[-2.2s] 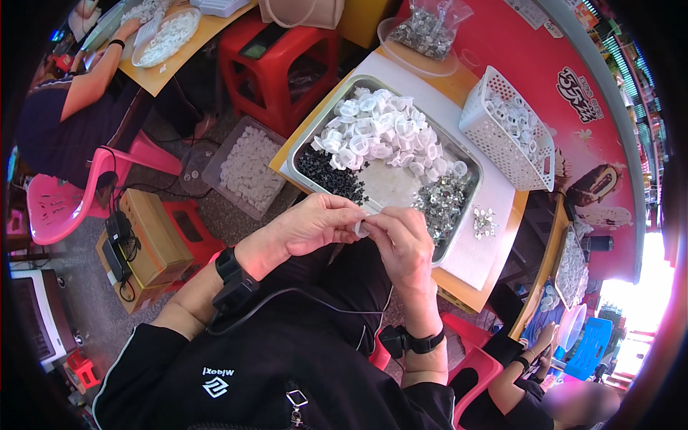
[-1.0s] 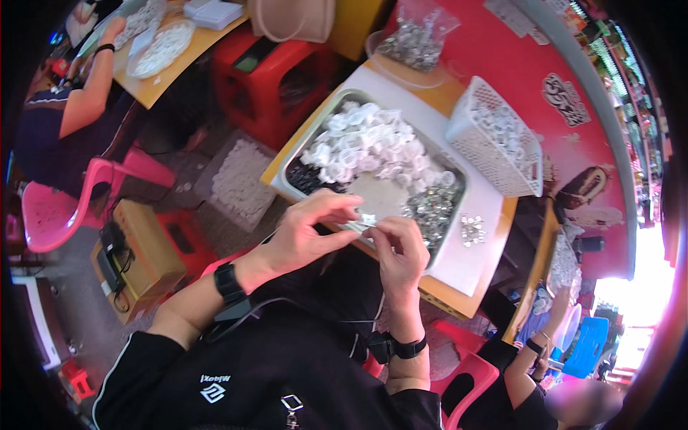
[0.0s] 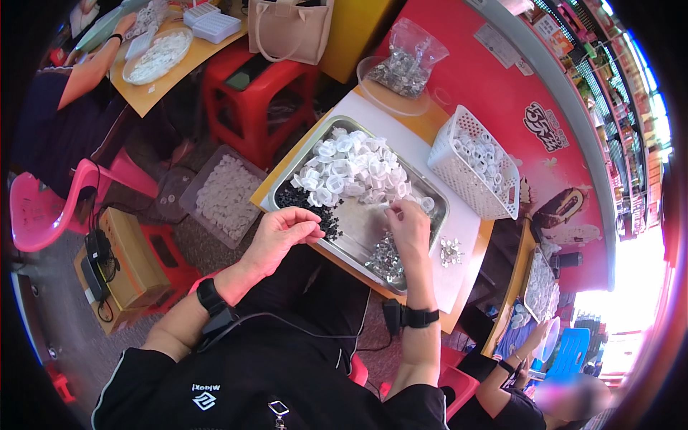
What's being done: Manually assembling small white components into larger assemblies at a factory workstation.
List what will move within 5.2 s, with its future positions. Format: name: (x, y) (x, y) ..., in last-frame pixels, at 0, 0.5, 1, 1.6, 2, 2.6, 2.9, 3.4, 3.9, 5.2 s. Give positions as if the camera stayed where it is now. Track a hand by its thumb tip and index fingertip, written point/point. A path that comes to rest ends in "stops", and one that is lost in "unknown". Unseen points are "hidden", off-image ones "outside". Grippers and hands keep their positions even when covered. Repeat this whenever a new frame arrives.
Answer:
white round plastic housing: hidden (350, 251) (334, 247) (335, 243) (341, 239) (343, 242) (344, 244) (345, 248) (345, 252) (331, 260)
small silver metal clip: hidden hidden hidden (375, 234) (364, 243) (348, 249) (352, 255) (348, 250) hidden hidden
left hand: (310, 221)/(317, 218) (341, 248)/(353, 234) (325, 242)/(334, 235) (327, 235)/(336, 231) (330, 229)/(343, 226) (330, 232)/(341, 230) (331, 232)/(341, 232) (334, 236)/(343, 237) (339, 245)/(346, 242) (326, 253)/(335, 252)
right hand: (387, 210)/(393, 206) (358, 250)/(359, 239) (394, 230)/(398, 225) (382, 231)/(378, 227) (370, 241)/(365, 233) (352, 251)/(353, 242) (355, 256)/(360, 247) (352, 255)/(354, 248) (345, 264)/(349, 259) (358, 249)/(359, 243)

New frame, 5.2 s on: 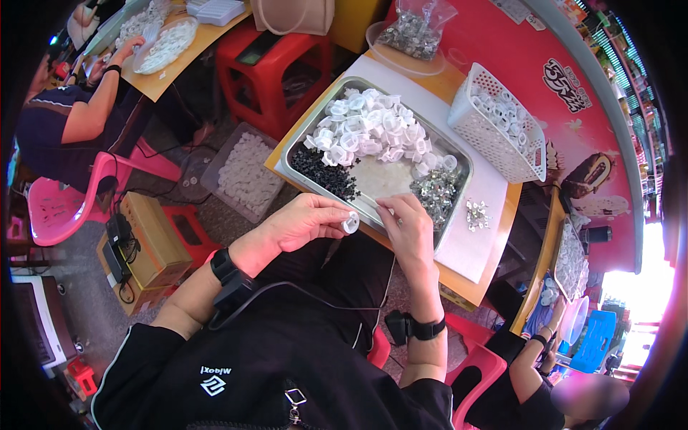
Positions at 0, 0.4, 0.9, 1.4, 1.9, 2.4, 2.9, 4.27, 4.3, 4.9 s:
white round plastic housing: (350, 223) (343, 215) (338, 208) (338, 208) (346, 202) (358, 207) (355, 214) (368, 208) (368, 208) hidden
left hand: (344, 214)/(355, 214) (331, 201)/(345, 204) (325, 193)/(340, 197) (325, 193)/(340, 198) (334, 187)/(348, 192) (346, 189)/(359, 194) (346, 193)/(357, 198) (355, 215)/(358, 208) (355, 215)/(359, 208) (344, 209)/(346, 194)
right hand: (379, 210)/(380, 204) (365, 196)/(368, 195) (379, 187)/(381, 186) (375, 186)/(375, 180) (401, 193)/(397, 184) (400, 203)/(394, 199) (365, 215)/(367, 203) (370, 215)/(378, 215) (370, 216)/(378, 215) (510, 126)/(509, 118)

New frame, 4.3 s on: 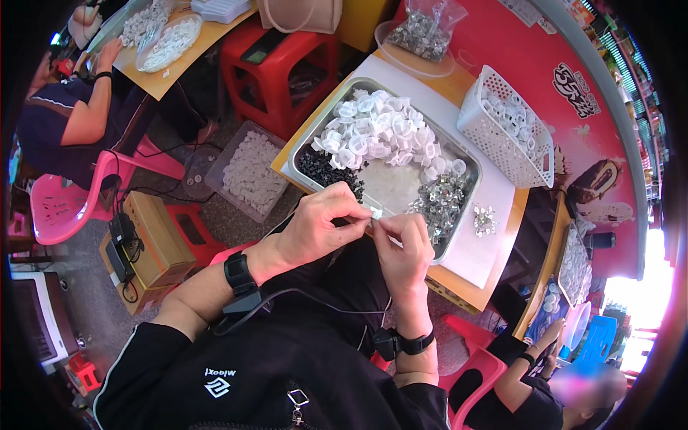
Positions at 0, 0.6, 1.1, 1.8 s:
left hand: (361, 221)/(364, 215) (349, 214)/(351, 199) (348, 215)/(352, 205) (344, 192)/(350, 188)
right hand: (376, 222)/(384, 222) (518, 130)/(517, 123) (389, 163)/(390, 154) (381, 176)/(389, 169)

